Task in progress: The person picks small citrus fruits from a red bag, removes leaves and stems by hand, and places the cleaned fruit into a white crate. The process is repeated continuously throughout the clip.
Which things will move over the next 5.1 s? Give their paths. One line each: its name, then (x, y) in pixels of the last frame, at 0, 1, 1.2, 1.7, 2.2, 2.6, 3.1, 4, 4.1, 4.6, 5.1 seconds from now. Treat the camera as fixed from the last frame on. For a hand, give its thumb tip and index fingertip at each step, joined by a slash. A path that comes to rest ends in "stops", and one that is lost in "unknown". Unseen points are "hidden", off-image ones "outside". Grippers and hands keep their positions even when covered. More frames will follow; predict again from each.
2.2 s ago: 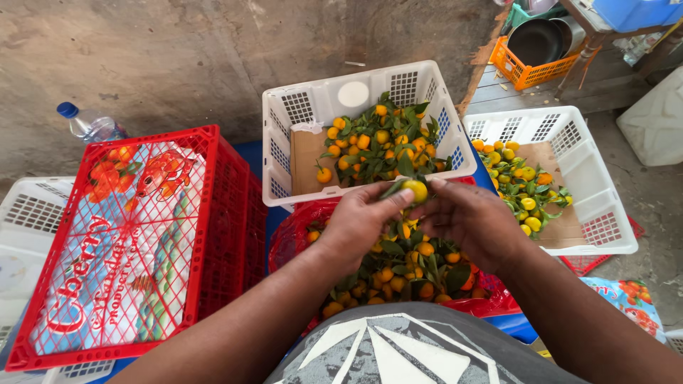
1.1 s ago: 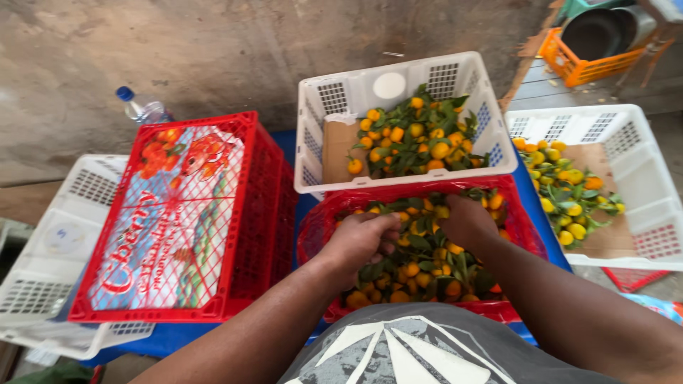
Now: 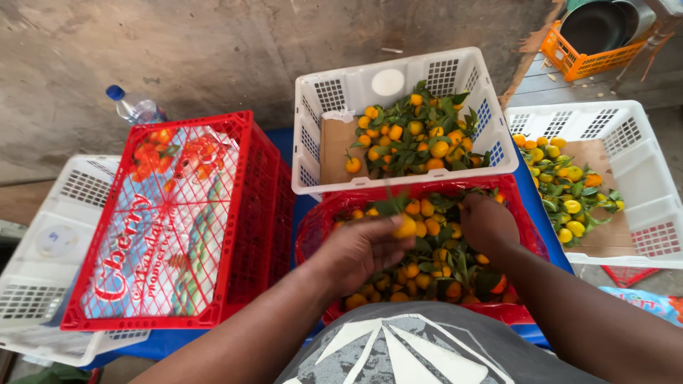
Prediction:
yellow mandarin with leaves: (403, 226) (457, 169) (459, 185) (433, 153) (433, 153) (433, 153) hidden hidden hidden hidden hidden
pair of yellow mandarins on a stem: hidden hidden hidden hidden (395, 233) (350, 238) (412, 240) (490, 251) (486, 251) (519, 273) (516, 242)
left hand: (394, 219)/(405, 221) (376, 194)/(392, 188) (368, 210)/(384, 205) (356, 240)/(367, 238) (337, 253)/(346, 252) (331, 237)/(348, 211) (392, 254)/(398, 213) (464, 289)/(448, 236) (490, 329)/(462, 242) (518, 312)/(509, 241) (522, 279)/(503, 223)
right hand: (463, 212)/(463, 207) (491, 191)/(459, 177) (479, 193)/(458, 188) (430, 228)/(432, 223) (398, 243)/(402, 224) (362, 248)/(357, 225) (436, 268)/(433, 229) (535, 257)/(503, 240) (531, 255)/(500, 246) (572, 259)/(530, 239) (544, 240)/(512, 233)

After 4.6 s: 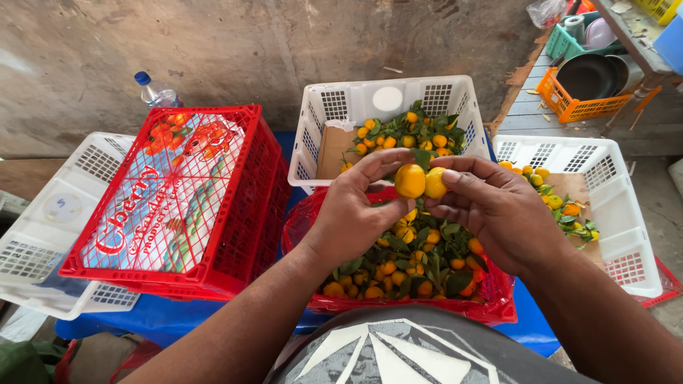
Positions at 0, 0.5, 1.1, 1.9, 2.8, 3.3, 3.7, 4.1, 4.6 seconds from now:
pair of yellow mandarins on a stem: (422, 181) (429, 170) (433, 128) hidden hidden hidden hidden hidden hidden
round yellow mandarin: hidden hidden hidden (420, 187) (408, 182) (448, 143) (450, 136) stops
left hand: (414, 200)/(413, 153) (421, 182)/(421, 156) (359, 191)/(367, 208) (389, 198)/(383, 193) (395, 173)/(396, 187) (359, 192)/(363, 201) (372, 212)/(375, 221) (382, 216)/(382, 227) (375, 225)/(374, 231)
right hand: (456, 173)/(437, 166) (450, 172)/(434, 173) (446, 147)/(434, 160) (433, 176)/(416, 183) (415, 181)/(405, 175) (424, 190)/(419, 195) (424, 245)/(413, 227) (420, 256)/(408, 235) (404, 267)/(387, 254)

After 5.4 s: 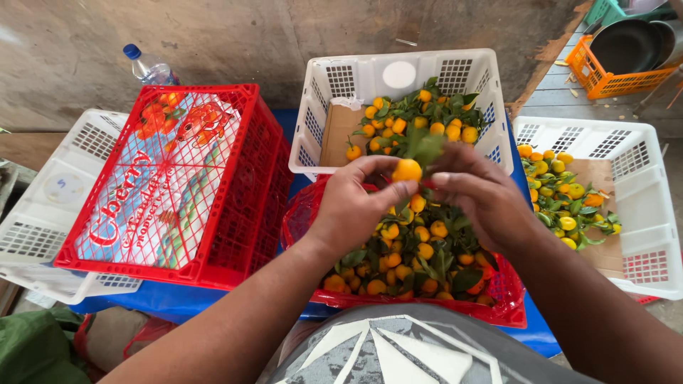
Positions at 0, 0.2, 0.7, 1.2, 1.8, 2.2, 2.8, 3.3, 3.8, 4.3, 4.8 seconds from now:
orange mandarin with long leaves: (407, 172) (402, 170) (419, 181) hidden hidden hidden hidden hidden hidden hidden hidden
yellow-orange mandarin with leaf: hidden hidden hidden hidden (369, 241) (374, 203) (381, 179) (392, 187) (416, 194) (468, 148) (470, 159)
small orange mandarin with stem: hidden hidden hidden hidden hidden (418, 197) (441, 173) (646, 127) (578, 249) stops
left hand: (412, 186)/(404, 168) (396, 158)/(408, 176) (368, 180)/(386, 211) (379, 291)/(365, 282) (354, 244)/(363, 235) (350, 197)/(378, 189) (357, 170)/(391, 179) (371, 179)/(401, 187) (375, 212)/(370, 218) (336, 271)/(335, 259) (341, 273)/(341, 263)
right hand: (443, 175)/(430, 151) (451, 196)/(437, 137) (434, 176)/(423, 176) (403, 271)/(401, 260) (389, 264)/(389, 244) (428, 198)/(410, 189) (459, 177)/(450, 161) (576, 115)/(536, 122) (415, 200)/(421, 195) (455, 167)/(448, 172) (450, 188)/(449, 190)

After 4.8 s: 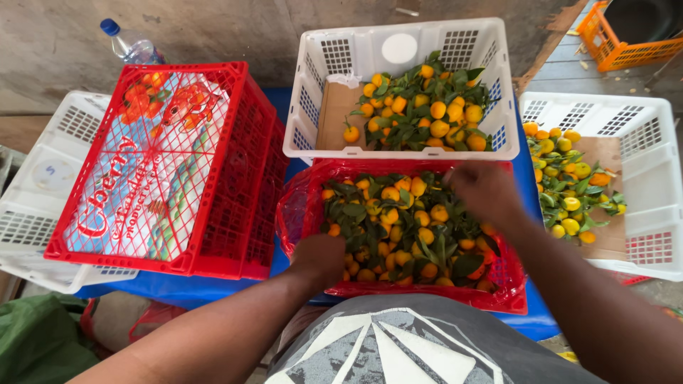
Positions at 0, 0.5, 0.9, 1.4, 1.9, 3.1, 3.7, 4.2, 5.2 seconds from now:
yellow mandarin with leaves: hidden (367, 169) (380, 175) (406, 192) (431, 184) (433, 227) (428, 214) (445, 193) (455, 205)
pair of orange mandarins with leaves: hidden hidden hidden hidden hidden (335, 227) (385, 178) (396, 172) (409, 172)
left hand: (336, 269)/(336, 258) (356, 175)/(373, 179) (363, 151)/(390, 167) (394, 183)/(393, 192) (340, 227)/(335, 221) (338, 236)/(338, 216) (344, 174)/(378, 179) (365, 167)/(383, 159) (375, 152)/(401, 177)
right hand: (453, 178)/(452, 179) (384, 187)/(370, 164) (405, 195)/(393, 157) (422, 180)/(404, 184) (444, 176)/(427, 177) (419, 203)/(411, 216) (400, 195)/(394, 167) (414, 194)/(412, 165) (438, 171)/(421, 160)

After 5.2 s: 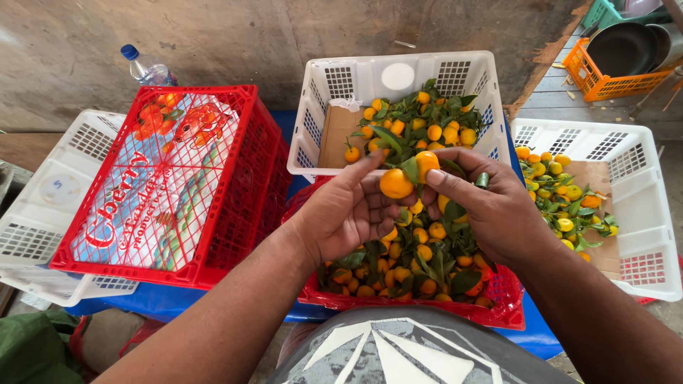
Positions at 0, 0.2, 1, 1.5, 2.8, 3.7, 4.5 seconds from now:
yellow mandarin with leaves: (449, 204) (454, 203) (453, 171) (453, 158) hidden hidden hidden
orange mandarin with leafy sprig: hidden hidden hidden hidden (373, 209) (454, 123) hidden
left hand: (380, 159)/(402, 182) (382, 162)/(404, 183) (350, 181)/(362, 208) (326, 263)/(329, 260) (354, 210)/(375, 201) (344, 276)/(340, 269) (383, 206)/(391, 216)
right hand: (434, 174)/(420, 166) (437, 165)/(421, 178) (418, 184)/(426, 179) (457, 157)/(454, 144) (391, 225)/(377, 192) (479, 137)/(456, 146) (388, 228)/(392, 202)

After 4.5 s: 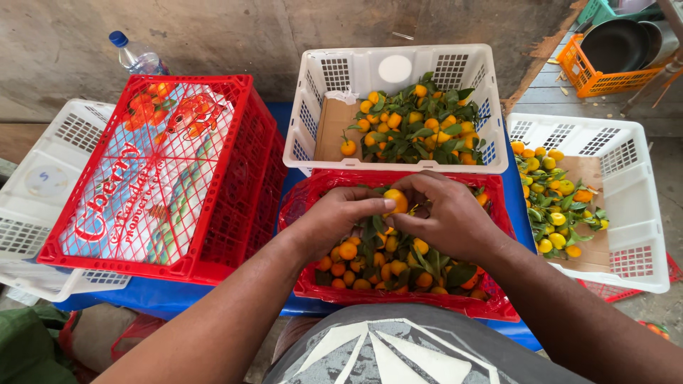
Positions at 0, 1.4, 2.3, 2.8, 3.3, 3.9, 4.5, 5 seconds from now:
orange mandarin with leaf: (394, 202) (602, 198) (602, 198) (602, 198) (602, 198) hidden hidden hidden
orange mandarin with leaf: hidden (388, 191) (390, 201) (397, 191) (413, 186) hidden hidden hidden
left hand: (389, 197)/(395, 207) (369, 181)/(396, 192) (378, 190)/(394, 188) (377, 182)/(401, 182) (360, 181)/(365, 215) (350, 249)/(350, 239) (362, 259)/(347, 256) (349, 265)/(348, 260)
right hand: (394, 220)/(397, 193) (394, 205)/(393, 183) (405, 197)/(399, 187) (424, 187)/(411, 174) (419, 193)/(420, 184) (433, 191)/(427, 198) (438, 194)/(434, 189) (497, 163)/(472, 176)

